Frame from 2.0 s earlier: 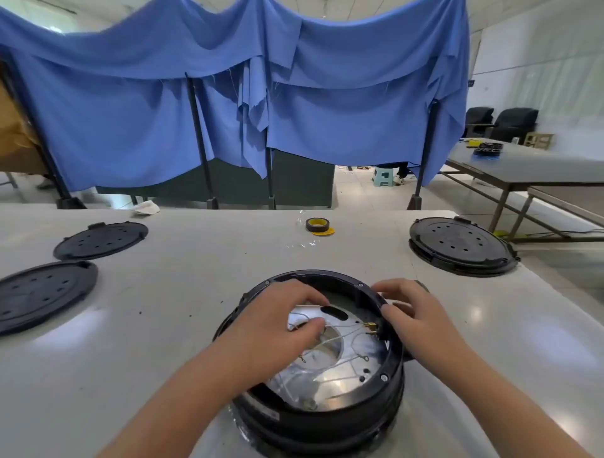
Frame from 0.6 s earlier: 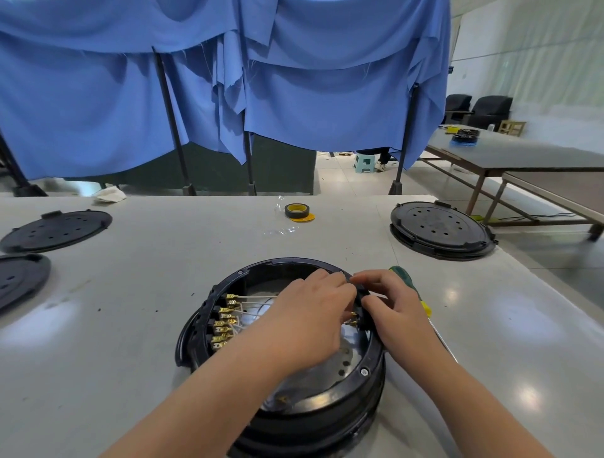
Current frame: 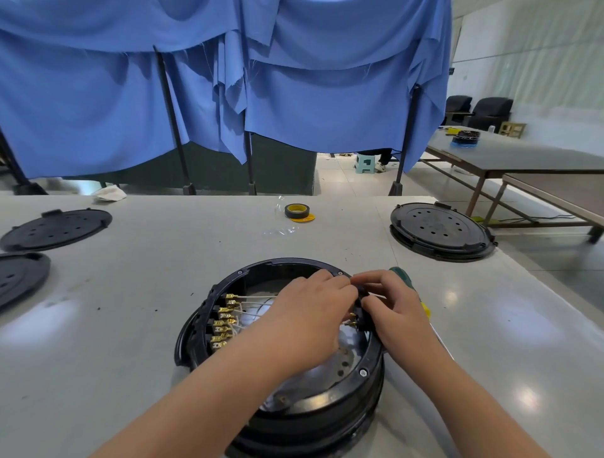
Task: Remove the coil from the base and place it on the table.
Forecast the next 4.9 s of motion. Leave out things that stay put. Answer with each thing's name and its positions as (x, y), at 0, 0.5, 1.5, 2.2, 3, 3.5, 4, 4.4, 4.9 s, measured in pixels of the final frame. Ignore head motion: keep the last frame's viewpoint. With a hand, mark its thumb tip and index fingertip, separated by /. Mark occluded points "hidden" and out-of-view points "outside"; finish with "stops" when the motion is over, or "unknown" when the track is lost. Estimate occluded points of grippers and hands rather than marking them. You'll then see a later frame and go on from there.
thin wire with brass terminal: hidden hidden (334, 302) (391, 242) (357, 260) stops
left hand: (346, 309)/(354, 303) (335, 315)/(352, 305) (352, 286)/(354, 295) (358, 313)/(359, 309) (340, 308)/(358, 302) (343, 310)/(352, 316) (350, 310)/(358, 314) (346, 310)/(350, 320) (345, 308)/(350, 314)
right hand: (367, 301)/(351, 283) (367, 301)/(349, 282) (353, 293)/(353, 295) (428, 243)/(425, 241) (394, 252)/(386, 254) (352, 294)/(342, 273) stops

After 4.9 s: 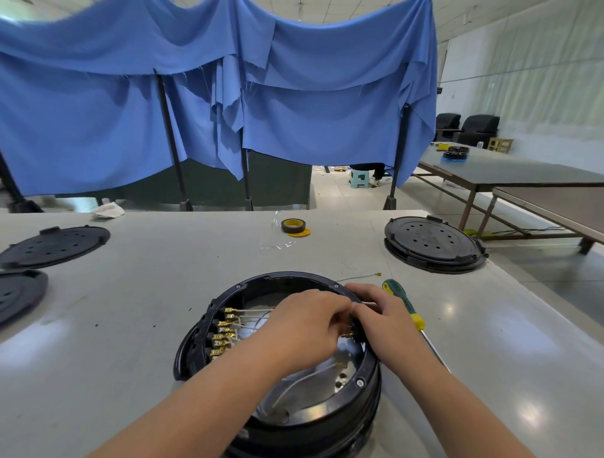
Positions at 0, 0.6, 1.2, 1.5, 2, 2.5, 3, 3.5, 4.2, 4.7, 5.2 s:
thin wire with brass terminal: hidden hidden (325, 298) (334, 307) (363, 243) (354, 278) (351, 271) (351, 277) stops
thin wire with brass terminal: hidden hidden hidden hidden (329, 344) (326, 338) (323, 332) (335, 339) stops
left hand: (341, 320)/(347, 326) (345, 323)/(343, 327) (338, 287)/(342, 283) (336, 286)/(339, 284) (344, 291)/(340, 273) (361, 330)/(355, 320) (359, 330)/(343, 333) (348, 334)/(346, 338) (353, 334)/(339, 340) (348, 330)/(334, 338) (347, 334)/(331, 337)
right hand: (351, 308)/(338, 288) (352, 307)/(338, 286) (340, 304)/(332, 290) (339, 300)/(335, 301) (359, 262)/(360, 257) (363, 280)/(360, 281) (351, 269)/(341, 271) (350, 300)/(337, 286) stops

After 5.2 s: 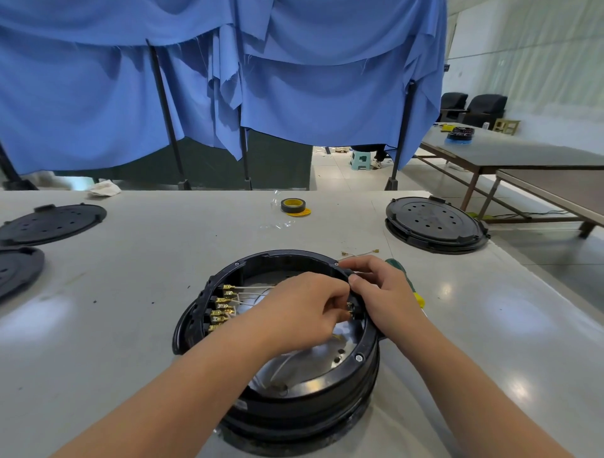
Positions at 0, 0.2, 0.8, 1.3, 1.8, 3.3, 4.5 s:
round black base with metal plate: (282, 336) (282, 336) (287, 338) (315, 338) (316, 347) (316, 346) (319, 340)
thin wire with brass terminal: (334, 316) (314, 338) (340, 325) stops
thin wire with brass terminal: hidden hidden hidden (287, 288) (272, 293) (259, 293) (296, 199)
left hand: (346, 311)/(330, 314) (335, 310)/(322, 317) (298, 267)/(306, 258) (235, 281)/(249, 261) (238, 287)/(253, 262) stops
right hand: (350, 277)/(337, 264) (349, 276)/(338, 266) (349, 275)/(339, 264) (366, 273)/(359, 260) (261, 289)/(257, 285) (254, 293)/(254, 298) (285, 194)/(288, 196)

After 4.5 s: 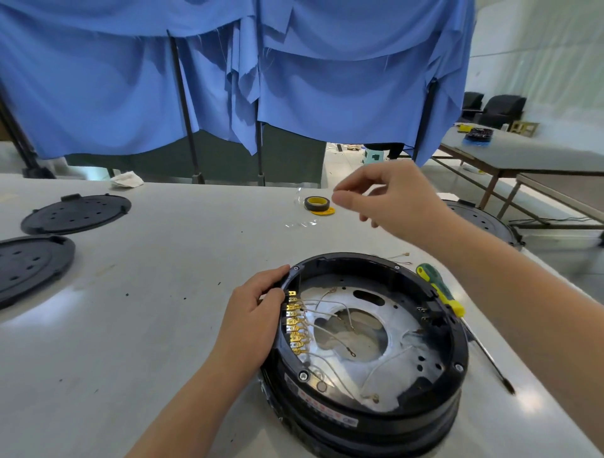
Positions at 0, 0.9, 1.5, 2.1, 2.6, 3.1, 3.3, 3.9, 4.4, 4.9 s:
thin wire with brass terminal: (344, 200) (378, 253) (371, 249) (379, 254) (379, 254) (379, 254) (379, 254) (379, 254) hidden hidden
thin wire with brass terminal: hidden hidden hidden hidden (298, 309) (299, 308) (299, 309) (302, 308) (331, 246) (366, 250)
right hand: (333, 194)/(335, 196) (373, 257)/(371, 250) (375, 251)/(371, 246) (296, 288)/(288, 289) (287, 306)/(286, 308) (283, 313)/(285, 314) (284, 313)/(287, 314) (289, 313)/(295, 314) (318, 242)/(317, 244) (361, 253)/(363, 255)

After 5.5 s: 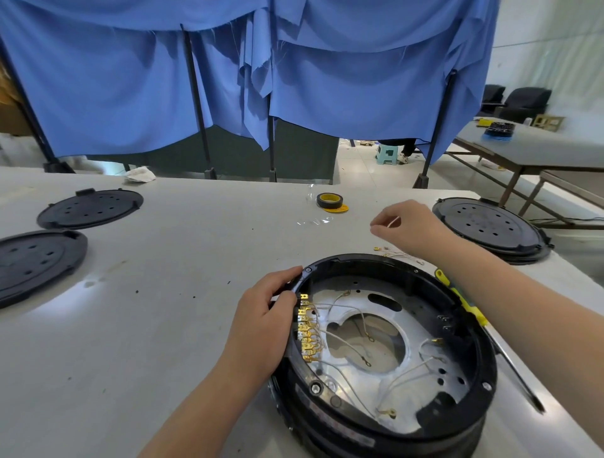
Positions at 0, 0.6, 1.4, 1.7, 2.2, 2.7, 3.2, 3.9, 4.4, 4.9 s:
thin wire with brass terminal: (392, 223) (395, 260) stops
right hand: (373, 224)/(370, 227) (293, 325)/(298, 326) (294, 332)/(302, 338) (294, 330)/(305, 335) (294, 329)/(307, 339) (296, 329)/(305, 338) (298, 331)/(306, 339) (298, 330)/(308, 339) (296, 330)/(304, 339) (300, 351)/(304, 346)

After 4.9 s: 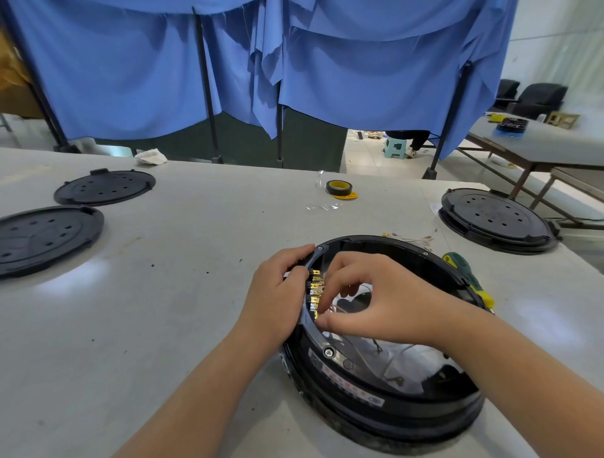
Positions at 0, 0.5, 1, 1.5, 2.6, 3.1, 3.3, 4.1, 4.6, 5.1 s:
thin wire with brass terminal: hidden hidden hidden (360, 329) (359, 324) (373, 299) (405, 247) (398, 234) (396, 231) (405, 218)
left hand: (298, 266)/(316, 240) (297, 266)/(315, 241) (298, 267)/(316, 240) (299, 266)/(317, 240) (299, 267)/(315, 241) (300, 265)/(319, 241) (299, 265)/(319, 241) (300, 267)/(325, 245) (300, 268)/(327, 245) (300, 265)/(322, 242)
right hand: (313, 319)/(317, 315) (311, 325)/(323, 326) (311, 325)/(325, 326) (315, 319)/(326, 318) (317, 307)/(327, 304) (335, 274)/(342, 273) (366, 225)/(372, 224) (392, 239)/(396, 237) (388, 238)/(389, 238) (396, 216)/(388, 219)

